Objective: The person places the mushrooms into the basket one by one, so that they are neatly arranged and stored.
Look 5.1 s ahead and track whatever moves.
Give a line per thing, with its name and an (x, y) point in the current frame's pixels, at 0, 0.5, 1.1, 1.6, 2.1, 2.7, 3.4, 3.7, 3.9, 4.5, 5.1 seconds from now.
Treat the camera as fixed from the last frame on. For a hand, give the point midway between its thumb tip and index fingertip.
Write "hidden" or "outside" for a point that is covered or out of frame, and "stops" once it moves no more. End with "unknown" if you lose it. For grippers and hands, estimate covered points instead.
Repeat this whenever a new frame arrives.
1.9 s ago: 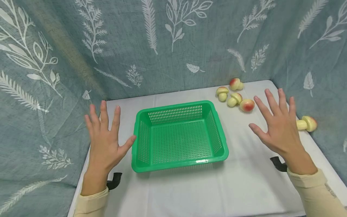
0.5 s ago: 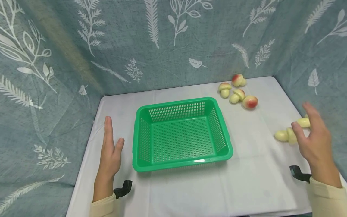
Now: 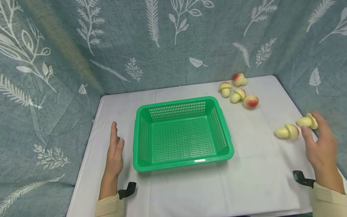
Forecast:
cream mushroom with red-tipped cap: (287, 133) (287, 133) (287, 133) (288, 133) (281, 131) (265, 122) (248, 112) (239, 107) (231, 105) (222, 103) (210, 105)
left hand: (114, 130) (115, 130) (121, 130) (124, 129) (126, 131) (128, 131) stops
right hand: (299, 119) (300, 122) (292, 127) (284, 129) (276, 128) (260, 117) (243, 108) (235, 102) (227, 100) (216, 98) (203, 99)

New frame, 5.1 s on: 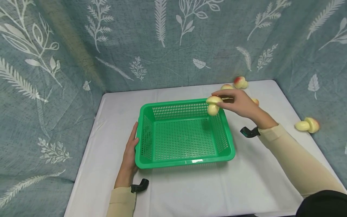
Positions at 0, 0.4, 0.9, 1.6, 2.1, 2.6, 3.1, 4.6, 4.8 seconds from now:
cream mushroom with red-tipped cap: (214, 105) (208, 108) (205, 115) (202, 118) (203, 121) stops
right hand: (206, 100) (200, 103) (194, 111) (191, 113) (191, 117) (189, 119) (190, 119) (191, 115) (195, 105)

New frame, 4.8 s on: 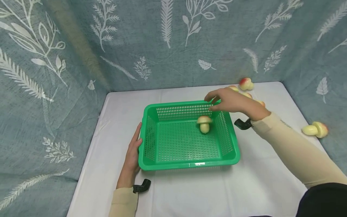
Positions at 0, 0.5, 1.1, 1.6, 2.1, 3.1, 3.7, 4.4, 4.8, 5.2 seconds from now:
right hand: (200, 107) (222, 103) (253, 105) (265, 107) (271, 109) (270, 106) (265, 103) (260, 103) (256, 103) (251, 103)

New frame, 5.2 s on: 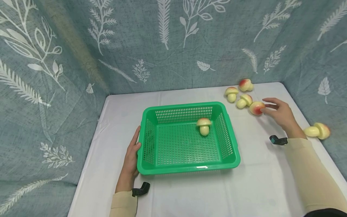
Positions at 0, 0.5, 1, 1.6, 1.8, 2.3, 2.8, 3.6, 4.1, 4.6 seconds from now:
cream mushroom with red-tipped cap: (257, 108) (256, 107) (257, 108) (258, 110) (259, 111) (258, 108) (254, 104) (242, 106) (229, 115) (218, 126)
right hand: (251, 104) (247, 105) (248, 105) (250, 108) (250, 108) (249, 107) (246, 104) (235, 108) (222, 117) (211, 128)

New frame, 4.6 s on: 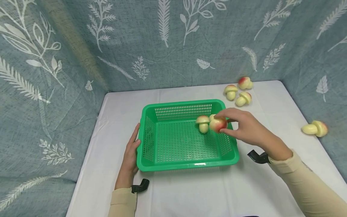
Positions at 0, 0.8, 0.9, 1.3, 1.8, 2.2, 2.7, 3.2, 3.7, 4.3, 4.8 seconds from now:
cream mushroom with red-tipped cap: (217, 124) (212, 134) (212, 135) (210, 141) (209, 149) (210, 145) (202, 131) (196, 128) (191, 131) (191, 135) (190, 130)
right hand: (210, 126) (204, 135) (204, 135) (201, 141) (199, 147) (199, 143) (192, 129) (186, 126) (181, 129) (181, 132) (179, 126)

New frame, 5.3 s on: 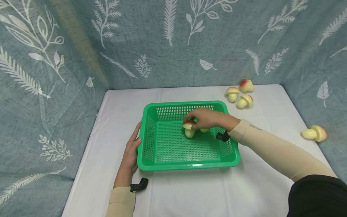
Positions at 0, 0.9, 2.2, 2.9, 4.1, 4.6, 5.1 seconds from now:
right hand: (180, 126) (177, 124) (180, 123) (181, 121) (200, 106) (208, 103) (221, 100)

